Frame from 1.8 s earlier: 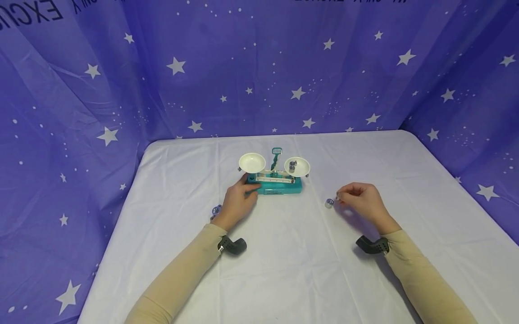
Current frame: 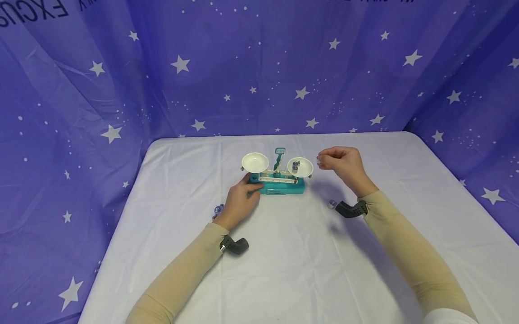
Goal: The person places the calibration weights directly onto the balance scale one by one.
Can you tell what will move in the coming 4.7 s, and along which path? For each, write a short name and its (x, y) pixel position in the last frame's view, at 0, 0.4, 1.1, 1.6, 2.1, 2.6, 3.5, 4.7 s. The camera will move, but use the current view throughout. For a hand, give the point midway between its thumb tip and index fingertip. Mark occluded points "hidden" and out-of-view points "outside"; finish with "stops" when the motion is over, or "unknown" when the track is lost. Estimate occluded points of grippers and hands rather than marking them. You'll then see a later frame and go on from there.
small metal calibration weight: (319, 161) (312, 159) (303, 161) (300, 163) stops
right hand: (319, 157) (313, 154) (303, 157) (299, 161) (299, 162) (298, 163) (309, 156) (346, 191)

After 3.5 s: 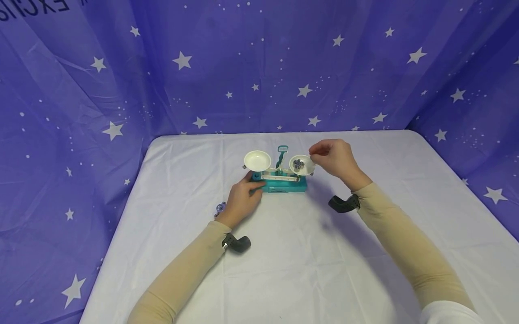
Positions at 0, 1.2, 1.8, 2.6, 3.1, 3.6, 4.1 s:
right hand: (312, 155) (349, 190) (339, 199) (334, 202) (333, 201) (333, 195) (331, 191)

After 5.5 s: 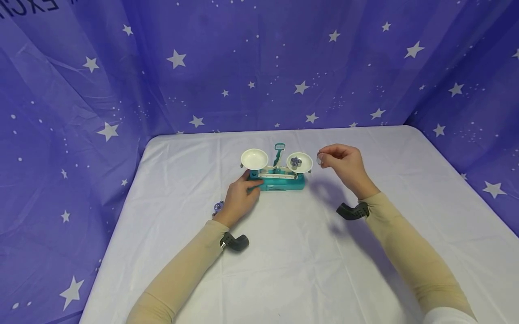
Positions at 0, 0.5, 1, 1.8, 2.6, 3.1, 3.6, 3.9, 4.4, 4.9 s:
medium metal calibration weight: (320, 159) (311, 158) (306, 156) (303, 157) stops
right hand: (318, 155) (311, 154) (304, 153) (301, 152) (301, 155) (301, 154) (322, 149) (338, 157) (342, 166) (334, 170)

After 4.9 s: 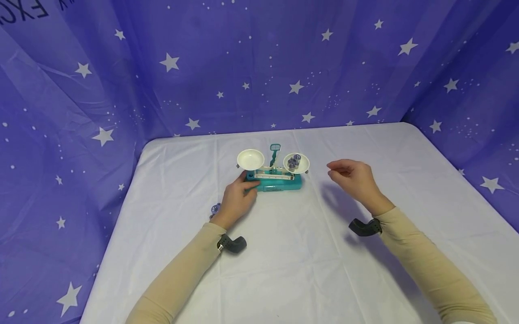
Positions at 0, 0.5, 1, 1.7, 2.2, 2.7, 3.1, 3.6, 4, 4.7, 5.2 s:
left hand: (255, 186) (256, 186) (256, 186) (256, 186) (256, 186) (255, 187) (256, 186) (255, 186) (256, 186) (255, 186) (244, 189)
right hand: (329, 170) (315, 181) (298, 189) (288, 187) stops

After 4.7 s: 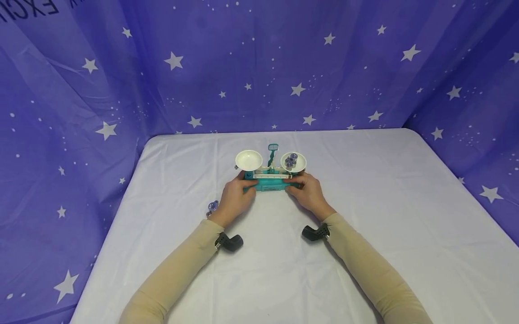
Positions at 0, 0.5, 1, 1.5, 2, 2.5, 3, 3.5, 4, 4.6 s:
left hand: (254, 185) (242, 188) (200, 190) (201, 202) (208, 206) (209, 206) (212, 207) (213, 207) (206, 201) (206, 202)

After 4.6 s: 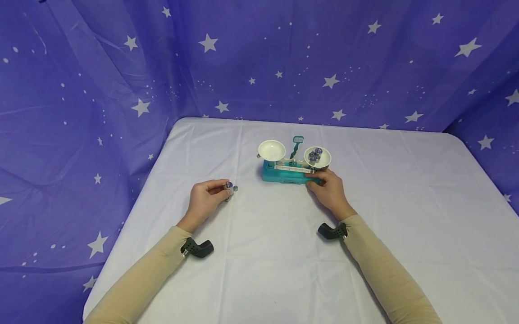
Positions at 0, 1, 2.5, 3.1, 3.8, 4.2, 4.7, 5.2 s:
large metal calibration weight: (230, 188) (239, 156) (273, 142) (277, 147) stops
left hand: (227, 188) (239, 156) (273, 142) (277, 146) (280, 149) (279, 147) (280, 146) (261, 138)

